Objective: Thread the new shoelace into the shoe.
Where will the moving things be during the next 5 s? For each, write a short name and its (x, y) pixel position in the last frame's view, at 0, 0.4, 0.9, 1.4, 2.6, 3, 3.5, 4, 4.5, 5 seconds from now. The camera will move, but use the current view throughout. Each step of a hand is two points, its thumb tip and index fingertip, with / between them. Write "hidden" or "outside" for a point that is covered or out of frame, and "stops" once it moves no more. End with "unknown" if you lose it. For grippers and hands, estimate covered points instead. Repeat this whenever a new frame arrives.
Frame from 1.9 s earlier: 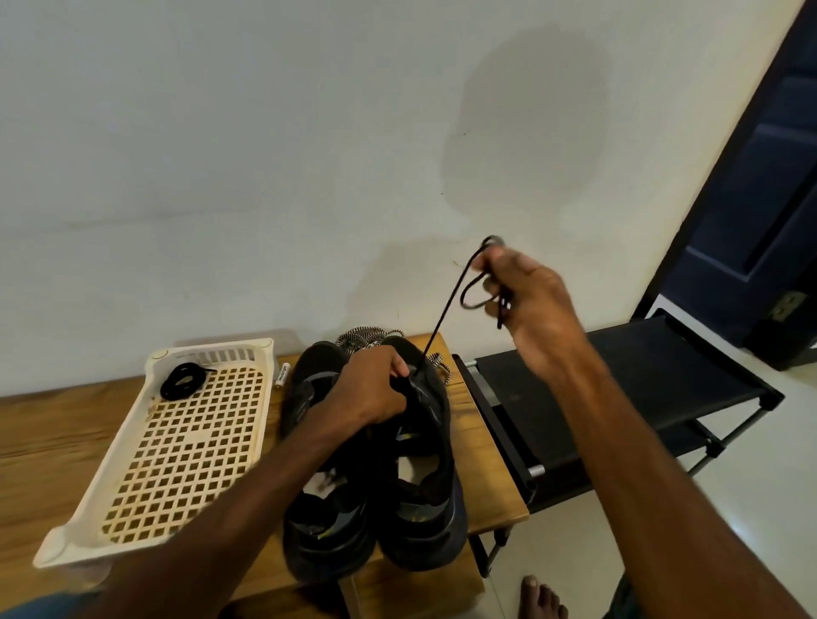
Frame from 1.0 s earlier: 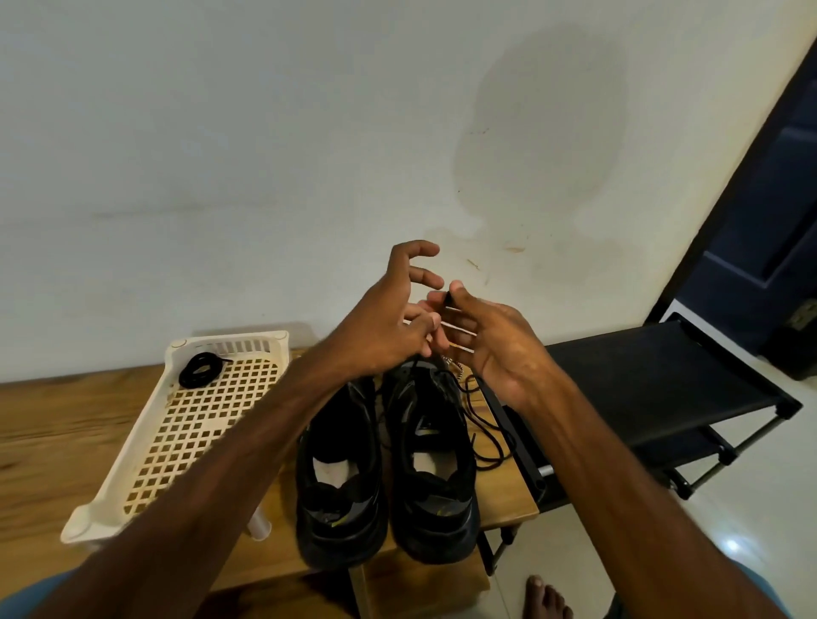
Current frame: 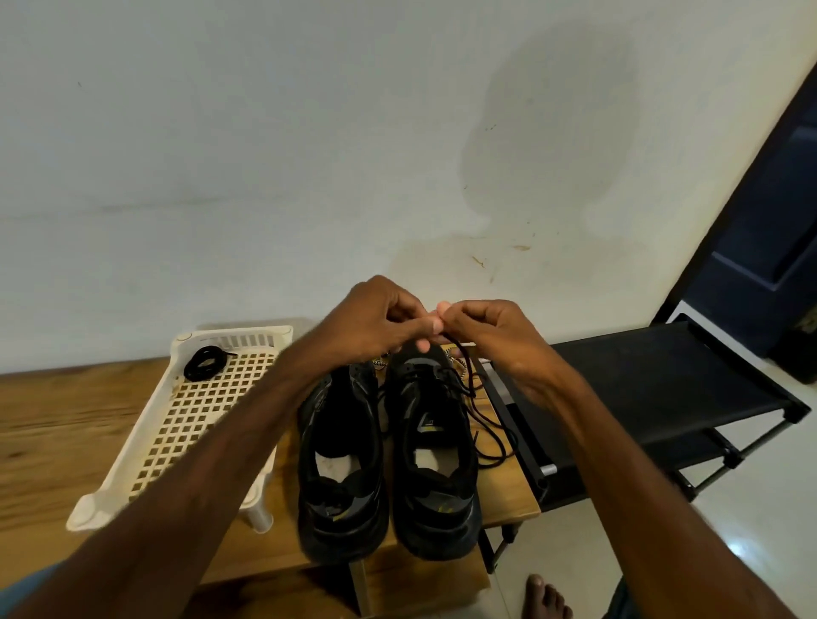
black shoelace: (475, 406) (479, 412) (483, 426) (485, 431) (486, 456) (493, 458) (375, 328) (485, 428) (358, 332) (491, 430)
left hand: (439, 325)/(436, 336) (423, 323)/(417, 352) (413, 369)/(403, 371) (428, 365)/(400, 358) (400, 372)/(401, 369) (404, 369)/(401, 366) (327, 274)/(328, 268) (393, 364)/(392, 368) (337, 242)/(339, 248) (399, 361)/(394, 370)
right hand: (443, 308)/(433, 327) (440, 345)/(437, 349) (430, 360)/(429, 358) (428, 360)/(424, 358) (418, 365)/(419, 367) (430, 374)/(428, 378) (426, 371)/(429, 375) (414, 356)/(425, 366) (427, 380)/(425, 381) (427, 371)/(426, 378)

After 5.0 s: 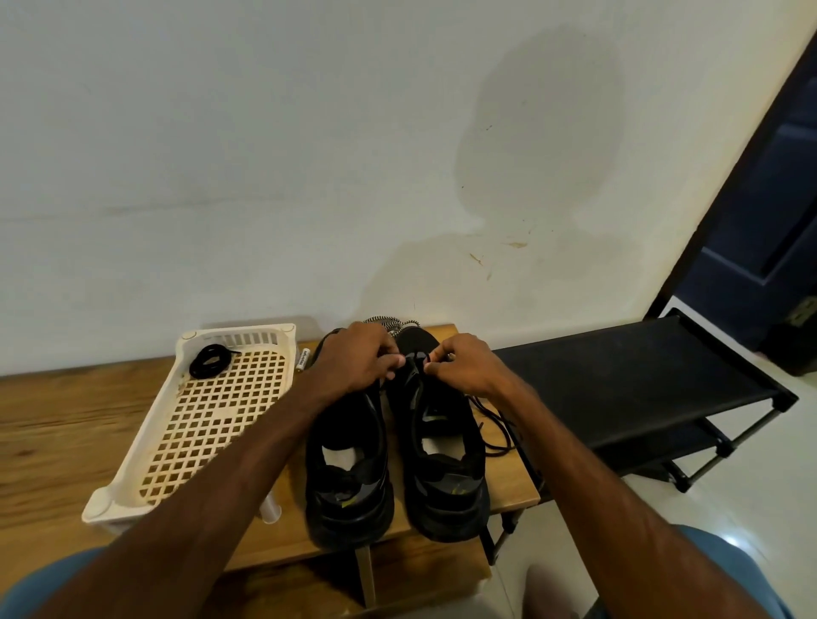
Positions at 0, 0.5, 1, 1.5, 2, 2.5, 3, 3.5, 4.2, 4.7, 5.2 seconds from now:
black shoelace: (492, 421) (488, 419) (482, 412) (457, 241) (460, 161) (473, 88) (472, 2) (503, 250) (475, 404) (456, 364) (406, 356)
black sneaker: (440, 435) (446, 441) (446, 441) (446, 441) (446, 441) (446, 441) (446, 441) (446, 441) (429, 399) (434, 421) (437, 424)
left hand: (401, 356)/(396, 365) (392, 313)/(394, 332) (385, 289)/(384, 315) (427, 112)/(428, 146) (448, 18)/outside outside outside (431, 242)/(430, 247) (377, 345)/(384, 359) (401, 371)/(393, 367) (393, 358)/(397, 362)
right hand: (428, 365)/(427, 372) (444, 354)/(440, 352) (451, 362)/(469, 379) (476, 108)/(467, 147) outside outside outside (511, 110)/(483, 102) (413, 381)/(424, 380) (444, 320)/(450, 337) (396, 363)/(412, 354)

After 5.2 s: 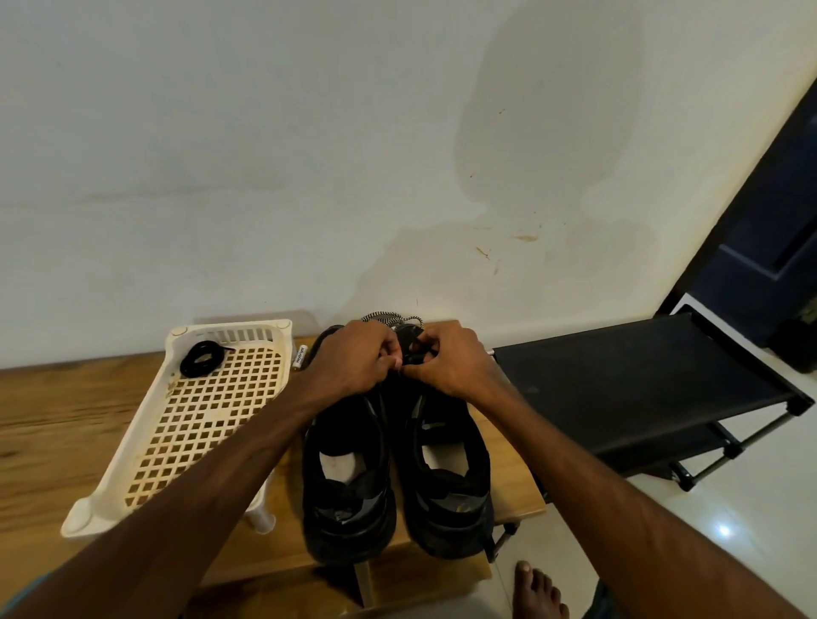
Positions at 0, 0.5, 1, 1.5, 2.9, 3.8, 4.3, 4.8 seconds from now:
black shoelace: (408, 357) (371, 288) (462, 292) (461, 91) (461, 38) (484, 62) outside outside
black sneaker: (442, 442) (438, 443) (450, 513) stops
left hand: (394, 360)/(398, 364) (347, 242)/(355, 244) (330, 175)/(375, 143) outside outside outside outside outside
right hand: (398, 365)/(414, 355) (398, 371)/(411, 358) (452, 165)/(433, 203) outside (432, 279)/(456, 302) (459, 318)/(457, 341) (422, 166)/(412, 176) outside

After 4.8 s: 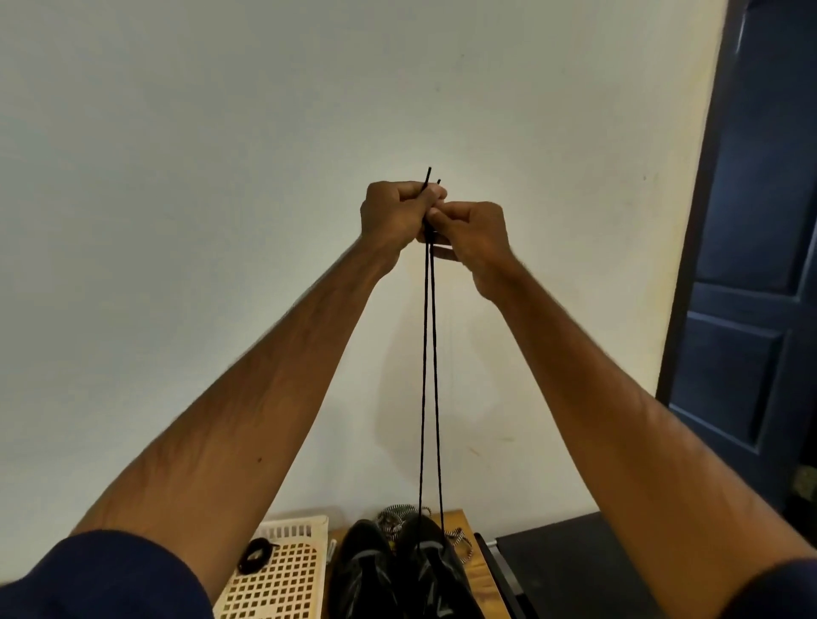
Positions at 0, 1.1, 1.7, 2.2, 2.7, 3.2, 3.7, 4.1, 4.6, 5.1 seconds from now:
black shoelace: (431, 357) (465, 545) (480, 588) (480, 586) (485, 600) (482, 612) outside outside outside (419, 552)
black sneaker: (434, 581) (434, 581) (445, 597) (448, 600) (445, 589) (439, 601) (446, 610) (444, 612) (447, 613) (456, 616)
left hand: (437, 191)/(441, 195) (396, 454)/(394, 470) (458, 564)/(446, 551) (442, 582)/(440, 576) (428, 542)/(418, 535) (426, 571)/(420, 554) (424, 576)/(425, 564) (423, 573)/(424, 556) (424, 558)/(427, 569) (397, 530)/(408, 537)
right hand: (436, 214)/(423, 217) (443, 465)/(441, 470) (444, 542)/(444, 550) (469, 526)/(468, 534) (455, 540)/(447, 539) (437, 549)/(441, 547) (437, 556)/(434, 562) (437, 561)/(433, 561) (431, 561)/(430, 563) (437, 568)/(435, 563)

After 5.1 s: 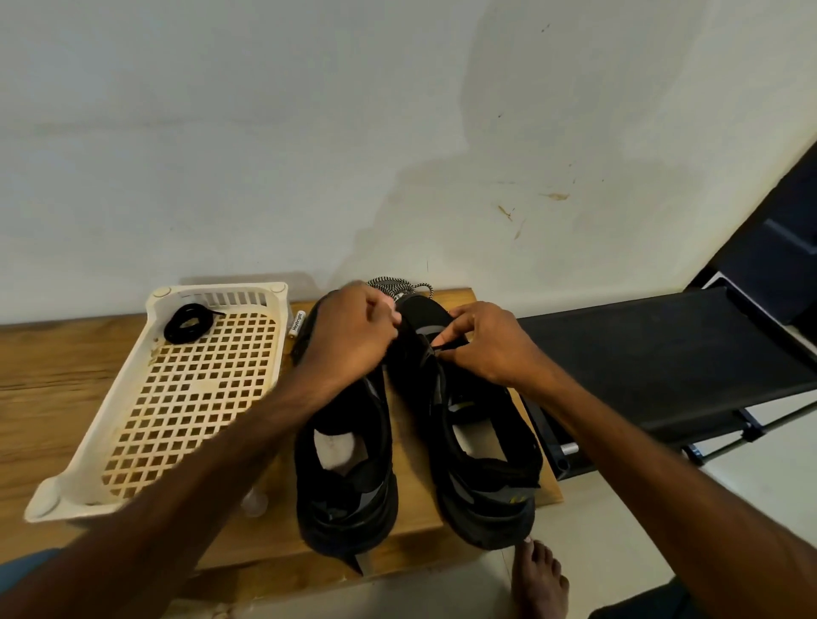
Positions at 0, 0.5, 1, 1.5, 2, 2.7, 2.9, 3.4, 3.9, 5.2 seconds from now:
black shoelace: (414, 332) (473, 348) (385, 310) (414, 312) (402, 309) (397, 333) (395, 372) (386, 378) (406, 267) (382, 282)
left hand: (382, 303)/(398, 313) (421, 359)/(420, 341) (348, 233)/(354, 245) (408, 292)/(408, 288) (417, 300)/(402, 321) (434, 334)/(406, 354) (427, 286)/(416, 349) (401, 307)/(391, 329) (427, 231)/(437, 208) (347, 264)/(349, 291)
right hand: (438, 351)/(435, 345) (442, 318)/(453, 322) (449, 358)/(441, 325) (452, 368)/(443, 312) (463, 357)/(472, 358) (466, 357)/(479, 356) (461, 356)/(475, 355) (462, 358)/(476, 355) (436, 269)/(408, 281) (499, 310)/(489, 315)

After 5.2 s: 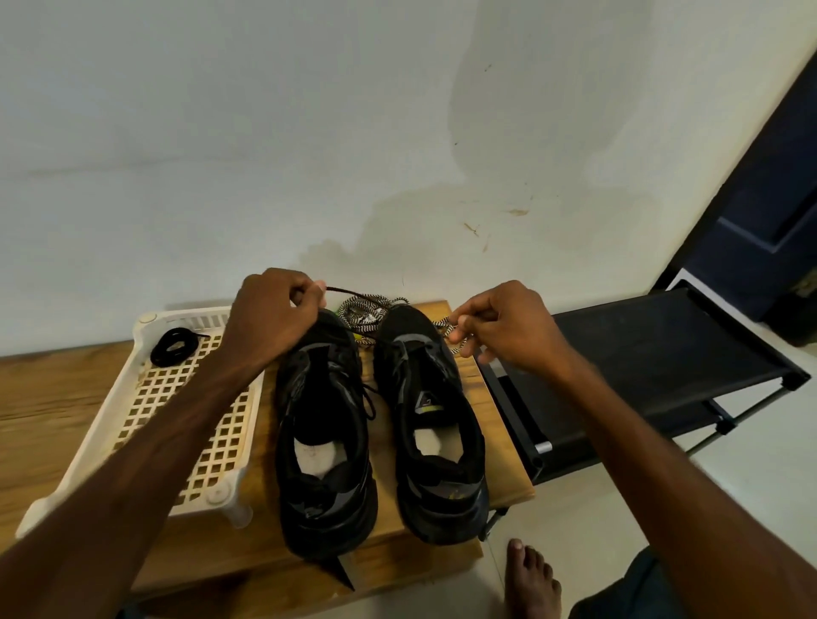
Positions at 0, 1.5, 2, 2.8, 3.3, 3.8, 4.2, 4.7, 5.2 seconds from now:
black shoelace: (355, 297) (409, 332) (424, 353) (432, 351) (431, 351) (459, 312) (402, 301) (406, 321) (469, 282)
left hand: (322, 282)/(325, 307) (408, 330)/(411, 324) (414, 352)/(418, 354) (416, 353)/(413, 341) (422, 354)/(424, 346) (403, 347)/(417, 339) (382, 281)/(390, 276) (394, 289)/(389, 292) (418, 352)/(425, 326)
right hand: (464, 318)/(456, 323) (423, 334)/(428, 329) (433, 356)/(431, 351) (442, 352)/(431, 349) (435, 350)/(434, 356) (506, 236)/(493, 251) (438, 338)/(437, 341) (448, 350)/(448, 350) (493, 246)/(495, 230)

